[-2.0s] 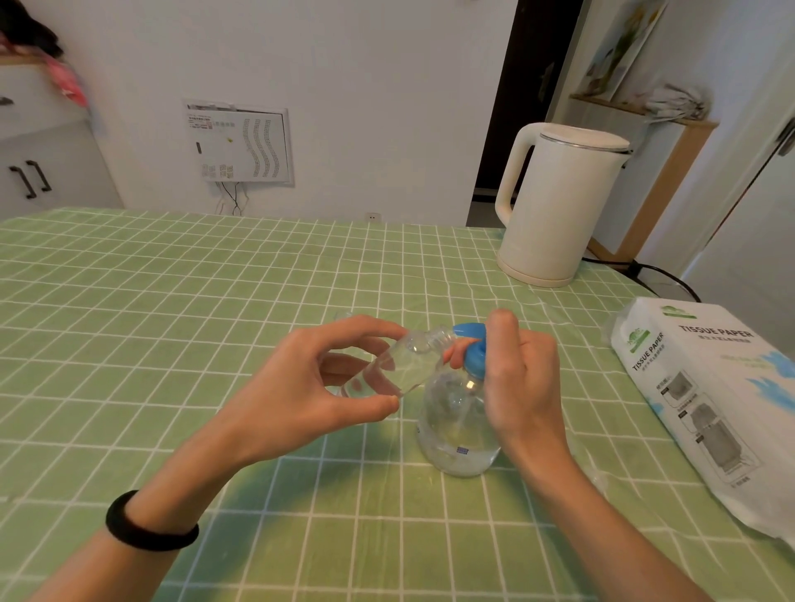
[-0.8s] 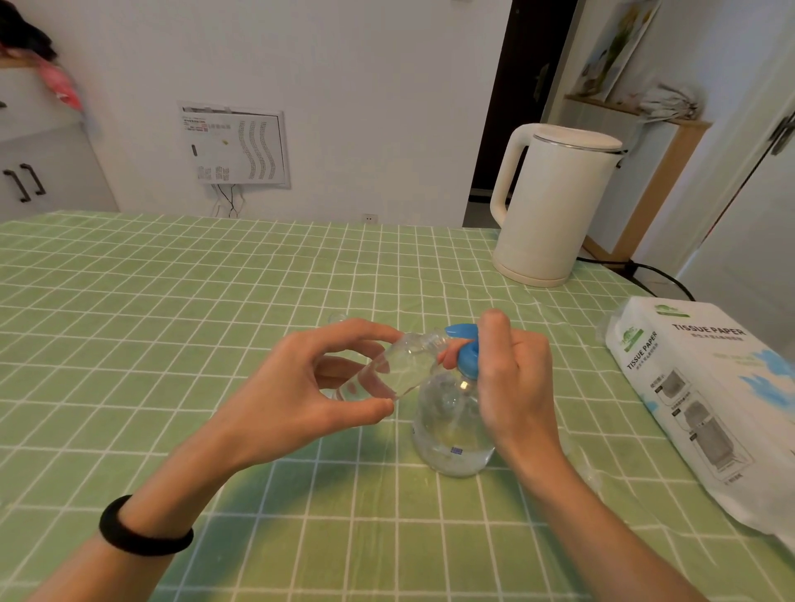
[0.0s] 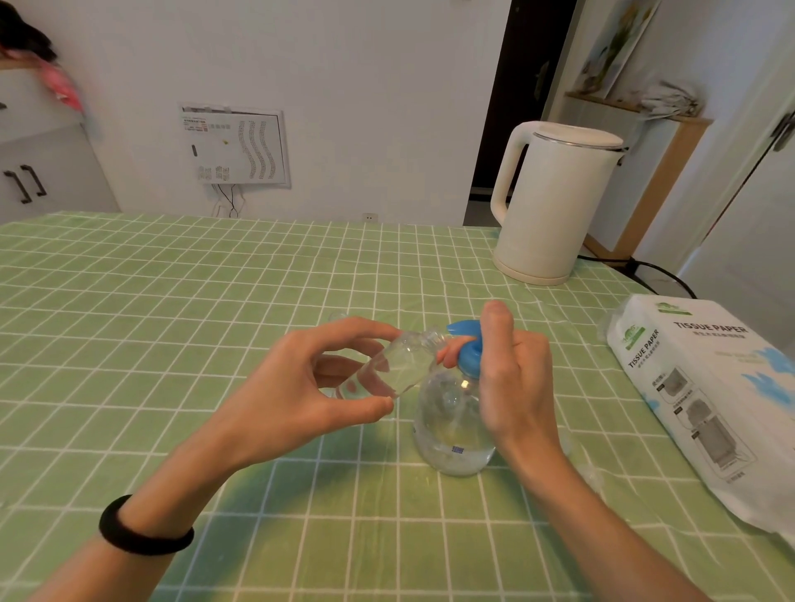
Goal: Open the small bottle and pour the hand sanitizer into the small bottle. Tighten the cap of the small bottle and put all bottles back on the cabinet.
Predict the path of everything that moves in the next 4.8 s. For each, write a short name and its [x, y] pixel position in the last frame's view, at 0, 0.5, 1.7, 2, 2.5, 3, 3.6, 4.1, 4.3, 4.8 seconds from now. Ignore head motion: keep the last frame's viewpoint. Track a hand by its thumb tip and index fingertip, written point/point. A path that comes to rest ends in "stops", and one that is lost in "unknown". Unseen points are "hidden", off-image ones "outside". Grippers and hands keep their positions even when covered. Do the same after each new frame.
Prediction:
small clear plastic bottle: [389, 369] [388, 370] [411, 379] [409, 378] [410, 378] [405, 374] [388, 445] [388, 462] stops
left hand: [391, 401]/[404, 330] [392, 401]/[406, 333] [416, 410]/[415, 342] [415, 411]/[412, 344] [417, 410]/[410, 342] [412, 407]/[402, 339] [406, 488]/[386, 405] [403, 512]/[386, 428] [407, 512]/[389, 427] [399, 512]/[393, 433]
right hand: [498, 302]/[437, 359] [497, 303]/[436, 357] [487, 303]/[472, 390] [487, 309]/[457, 378] [492, 304]/[450, 376] [500, 297]/[436, 360] [502, 301]/[438, 367] [512, 303]/[451, 331] [560, 378]/[564, 368] [571, 490]/[576, 460]

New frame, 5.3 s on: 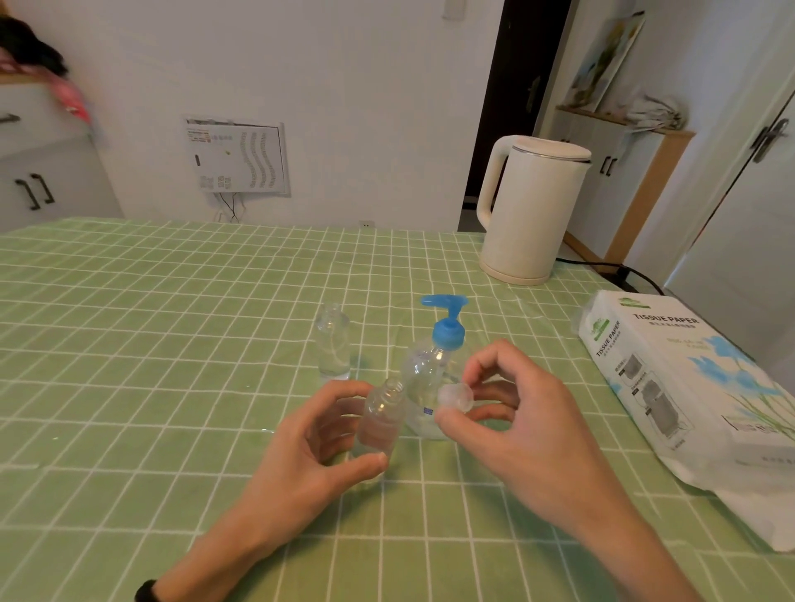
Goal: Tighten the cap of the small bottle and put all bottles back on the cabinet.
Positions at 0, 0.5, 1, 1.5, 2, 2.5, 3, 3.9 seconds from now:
small clear plastic bottle: [378, 426] [383, 432] [387, 444] [392, 461] stops
small translucent bottle cap: [455, 398] [447, 413] [442, 411] [442, 424] stops
left hand: [391, 462]/[377, 395] [389, 471]/[378, 403] [394, 477]/[394, 406] [400, 487]/[405, 412] [400, 492]/[407, 416] [399, 491]/[406, 416] [400, 495]/[407, 423] [398, 495]/[407, 424]
right hand: [435, 403]/[462, 390] [429, 426]/[450, 404] [431, 429]/[425, 388] [440, 444]/[427, 407] [439, 440]/[432, 405] [445, 435]/[437, 385] [447, 430]/[445, 380] [446, 440]/[435, 394]

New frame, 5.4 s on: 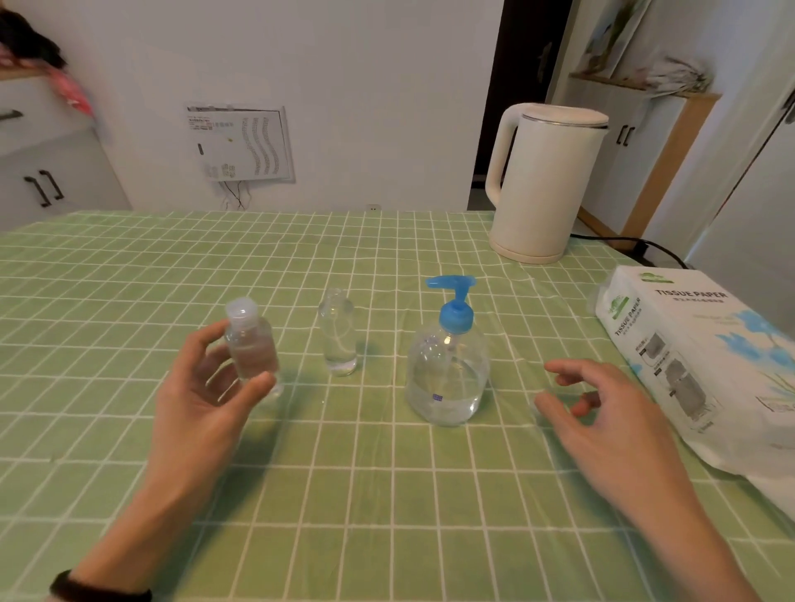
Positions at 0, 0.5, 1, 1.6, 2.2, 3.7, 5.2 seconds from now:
small clear plastic bottle: [338, 333] [338, 333] [338, 333] [342, 339] [372, 420] [402, 472] [399, 472]
small translucent bottle cap: [542, 408] [540, 408] [548, 406] [544, 388] [478, 403] [454, 437] [456, 440]
left hand: [271, 384]/[248, 325] [269, 381]/[239, 323] [376, 350]/[307, 280] [350, 352]/[336, 317] [392, 457]/[384, 388] [421, 507]/[425, 432] [416, 512]/[413, 436]
right hand: [532, 398]/[540, 360] [524, 419]/[522, 390] [534, 403]/[529, 395] [529, 384]/[527, 369] [478, 417]/[472, 382] [458, 454]/[441, 396] [446, 460]/[439, 433]

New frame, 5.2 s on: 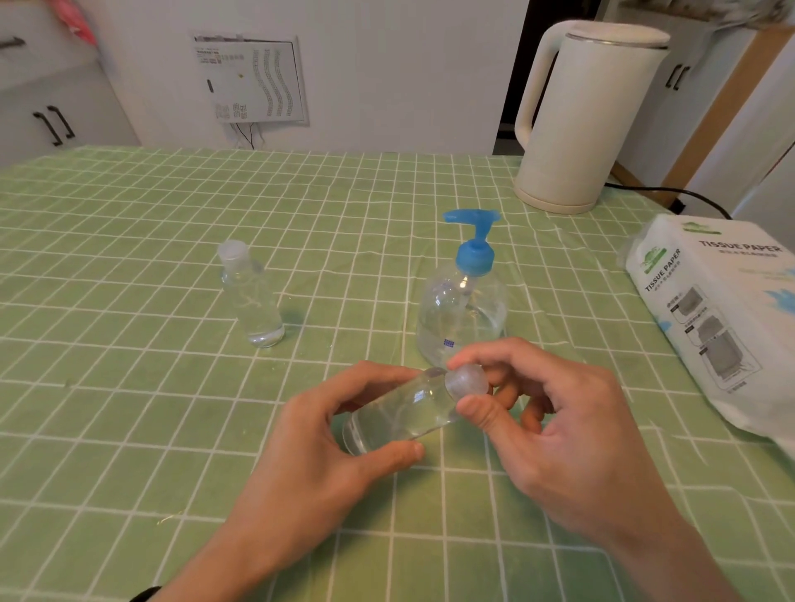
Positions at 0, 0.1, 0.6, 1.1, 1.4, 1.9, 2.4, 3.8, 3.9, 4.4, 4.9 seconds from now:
small clear plastic bottle: [252, 299] [252, 299] [252, 299] [252, 299] [252, 299] [251, 292] [278, 314] [268, 444] [231, 483] outside hidden
small clear plastic bottle: [405, 412] [403, 412] [390, 392] [201, 312] [224, 329] [229, 324] [235, 332] [205, 469] [161, 515] outside hidden
hand sanitizer bottle with blue pump: [462, 309] [462, 309] [462, 309] [462, 309] [462, 309] [462, 309] [460, 310] [411, 426] [387, 457] outside hidden
small translucent bottle cap: [234, 254] [234, 254] [234, 254] [234, 254] [234, 254] [235, 254] [267, 273] [239, 374] [191, 406] outside hidden
small translucent bottle cap: [467, 382] [465, 382] [455, 371] [171, 268] [207, 289] [212, 285] [220, 290] [175, 395] [117, 433] outside hidden
left hand: [421, 452]/[421, 378] [419, 450]/[420, 379] [410, 430]/[406, 360] [253, 334]/[193, 293] [260, 351]/[223, 311] [287, 335]/[267, 298] [297, 352]/[286, 319] [289, 489]/[283, 417] [251, 525]/[249, 444] outside unknown
right hand: [455, 402]/[449, 375] [454, 402]/[450, 377] [443, 403]/[442, 355] [514, 354]/[504, 318] [511, 351]/[500, 320] [439, 366]/[525, 266] [413, 344]/[482, 269] [377, 494]/[412, 365] [356, 529]/[387, 388] unknown

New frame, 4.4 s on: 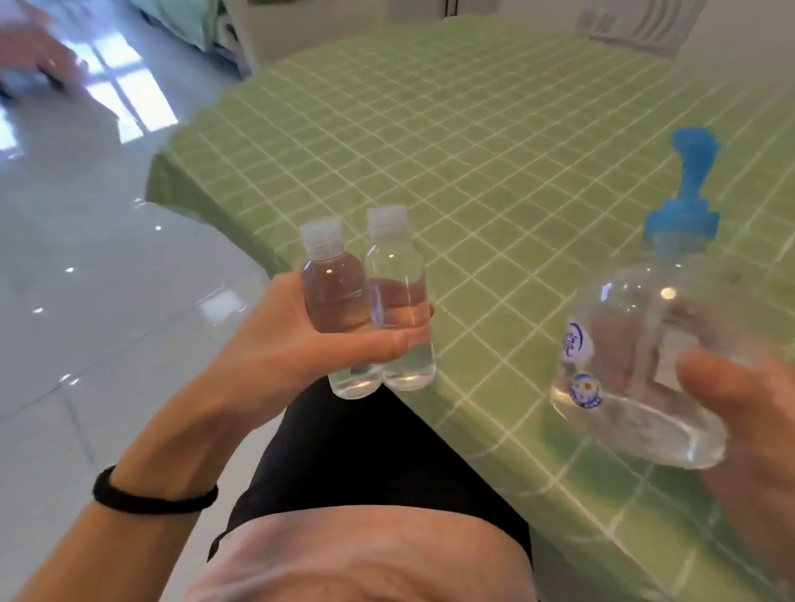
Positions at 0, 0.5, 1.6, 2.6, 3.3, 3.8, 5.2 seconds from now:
small clear plastic bottle: [399, 304] [90, 451] outside outside outside outside outside
small clear plastic bottle: [340, 315] [35, 500] outside outside outside outside outside
hand sanitizer bottle with blue pump: [564, 343] [264, 392] outside outside outside outside outside
small translucent bottle cap: [388, 222] outside outside outside outside outside outside
small translucent bottle cap: [323, 237] outside outside outside outside outside outside
left hand: [406, 350]/[412, 288] [116, 488]/[120, 415] outside outside outside outside outside

